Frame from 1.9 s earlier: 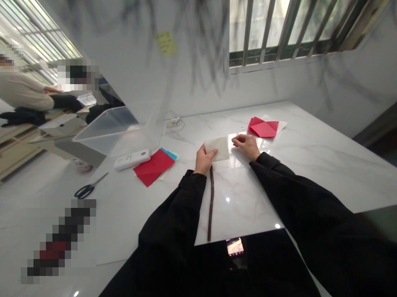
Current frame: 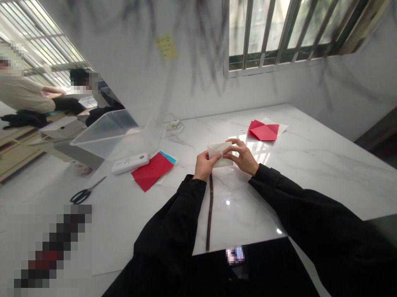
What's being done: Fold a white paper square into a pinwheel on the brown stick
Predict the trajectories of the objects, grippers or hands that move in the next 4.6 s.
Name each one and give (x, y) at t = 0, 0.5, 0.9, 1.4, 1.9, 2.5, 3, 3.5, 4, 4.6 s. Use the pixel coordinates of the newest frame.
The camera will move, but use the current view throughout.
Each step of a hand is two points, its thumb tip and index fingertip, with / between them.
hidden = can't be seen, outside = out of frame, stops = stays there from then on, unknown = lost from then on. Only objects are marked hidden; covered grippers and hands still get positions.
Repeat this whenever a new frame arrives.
white folded paper square: (220, 154) (221, 155) (221, 154) (222, 153) (223, 153) (223, 153) (223, 153) (223, 154) (227, 151) (233, 153)
brown stick: (210, 210) (210, 210) (210, 210) (210, 210) (210, 210) (210, 210) (210, 210) (210, 210) (210, 210) (203, 198)
left hand: (223, 154)/(220, 150) (223, 154)/(221, 151) (224, 154)/(222, 151) (226, 154)/(224, 151) (226, 153)/(224, 150) (226, 153)/(224, 150) (226, 153)/(223, 150) (226, 153)/(222, 149) (216, 147)/(215, 148) (220, 159)/(217, 152)
right hand: (224, 155)/(224, 155) (224, 156)/(224, 156) (224, 156)/(225, 155) (223, 154)/(226, 155) (224, 153)/(227, 155) (224, 153)/(227, 155) (224, 153)/(227, 155) (224, 153)/(226, 144) (227, 152)/(226, 149) (234, 155)/(231, 151)

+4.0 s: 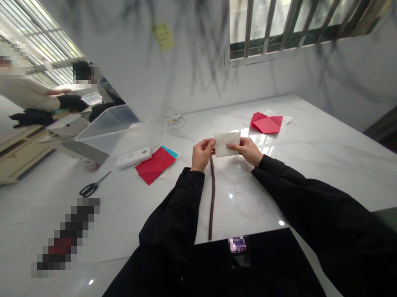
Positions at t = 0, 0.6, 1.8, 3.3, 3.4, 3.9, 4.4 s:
white folded paper square: (227, 144) (233, 146) (231, 152) (236, 143) (237, 143) (238, 141) (226, 129)
brown stick: (213, 198) (203, 190) (204, 185) (211, 178) (211, 177) (212, 177) (211, 170)
left hand: (216, 140)/(215, 141) (220, 152)/(217, 146) (225, 154)/(225, 150) (225, 152)/(223, 150) (226, 156)/(225, 153) (227, 159)/(227, 157) (220, 149)/(219, 146)
right hand: (227, 145)/(226, 142) (234, 148)/(231, 145) (230, 153)/(229, 151) (237, 144)/(235, 139) (238, 144)/(237, 139) (240, 141)/(238, 136) (244, 137)/(244, 127)

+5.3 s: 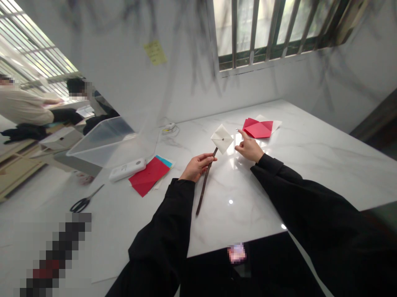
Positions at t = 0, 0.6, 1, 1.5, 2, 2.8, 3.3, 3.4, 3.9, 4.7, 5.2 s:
right hand: (238, 147)/(238, 131) (239, 153)/(236, 153) (240, 147)/(237, 132) (242, 146)/(242, 125) (243, 152)/(240, 157) (235, 161)/(234, 165) (240, 147)/(240, 127) (241, 145)/(239, 130) (239, 152)/(236, 151) (240, 149)/(237, 145) (238, 158)/(233, 159)

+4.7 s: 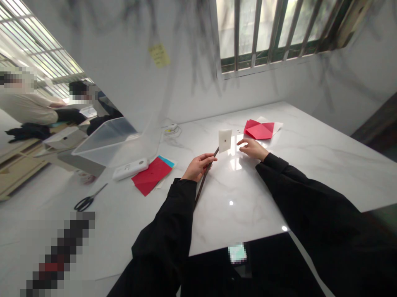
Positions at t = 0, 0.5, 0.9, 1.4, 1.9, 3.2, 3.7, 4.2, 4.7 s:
white folded paper square: (225, 141) (224, 140) (224, 140) (227, 142) (226, 140) (205, 132) (204, 137) (204, 145) (203, 149)
brown stick: (203, 178) (203, 178) (203, 179) (204, 180) (204, 180) (214, 176) (227, 180) (228, 190) (227, 196)
small metal pin: (225, 141) (225, 140) (224, 140) (227, 142) (226, 140) (205, 131) (205, 137) (204, 145) (204, 149)
left hand: (217, 158)/(215, 156) (217, 158)/(214, 156) (217, 158)/(214, 156) (218, 159)/(216, 157) (217, 159)/(215, 156) (209, 153)/(208, 150) (211, 155)/(210, 151) (204, 149)/(203, 146) (202, 147)/(203, 146)
right hand: (241, 150)/(238, 146) (239, 159)/(234, 159) (239, 155)/(236, 156) (242, 147)/(238, 136) (239, 157)/(238, 161) (229, 155)/(227, 160) (218, 166)/(218, 172) (220, 178)/(219, 182) (217, 161)/(216, 163)

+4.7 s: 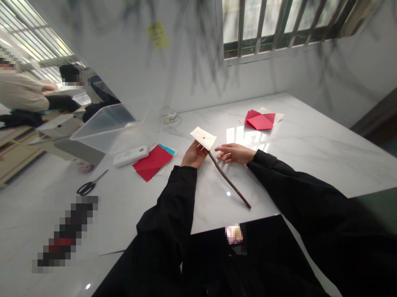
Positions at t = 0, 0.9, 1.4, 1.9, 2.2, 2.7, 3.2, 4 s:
white folded paper square: (203, 138) (207, 140) (212, 138) (216, 139) (214, 143) (212, 144) (213, 144) hidden
brown stick: (227, 179) (217, 183) stops
small metal pin: (203, 138) (207, 140) (214, 138) (216, 140) (214, 144) (213, 145) (216, 145) (220, 145)
left hand: (202, 135)/(203, 134) (206, 140)/(207, 135) (205, 142)/(204, 141) (211, 141)/(207, 138) (215, 143)/(213, 142) stops
right hand: (217, 149)/(216, 152) (213, 143)/(216, 143) (220, 140)/(220, 141) (219, 140)/(220, 142) (217, 143)/(218, 144) (221, 137)/(223, 128) (213, 147)/(214, 146) (221, 146)/(222, 147)

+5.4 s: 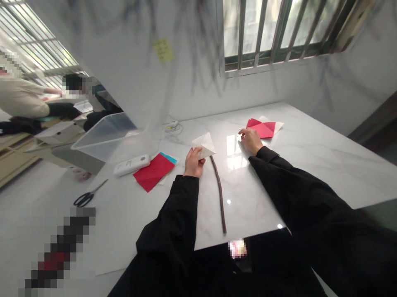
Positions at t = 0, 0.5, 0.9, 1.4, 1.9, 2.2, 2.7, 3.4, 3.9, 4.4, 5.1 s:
white folded paper square: (203, 145) (211, 149) (221, 152) (217, 147) (222, 145) (219, 146) (219, 149) (220, 141) (220, 144) (217, 147) (154, 136)
left hand: (203, 147)/(199, 147) (212, 150)/(206, 143) (218, 149)/(218, 145) (209, 153)/(200, 144) (214, 153)/(211, 148) (209, 151)/(203, 144) (205, 147)/(202, 151) (209, 145)/(203, 140) (208, 148)/(206, 141) unknown
right hand: (243, 137)/(238, 135) (229, 144)/(229, 138) (228, 151)/(225, 140) (233, 151)/(225, 146) (233, 148)/(228, 139) (229, 148)/(226, 141) (229, 143)/(227, 141) (233, 139)/(232, 134) (232, 140)/(231, 135) (232, 142)/(230, 134) (228, 144)/(225, 143)

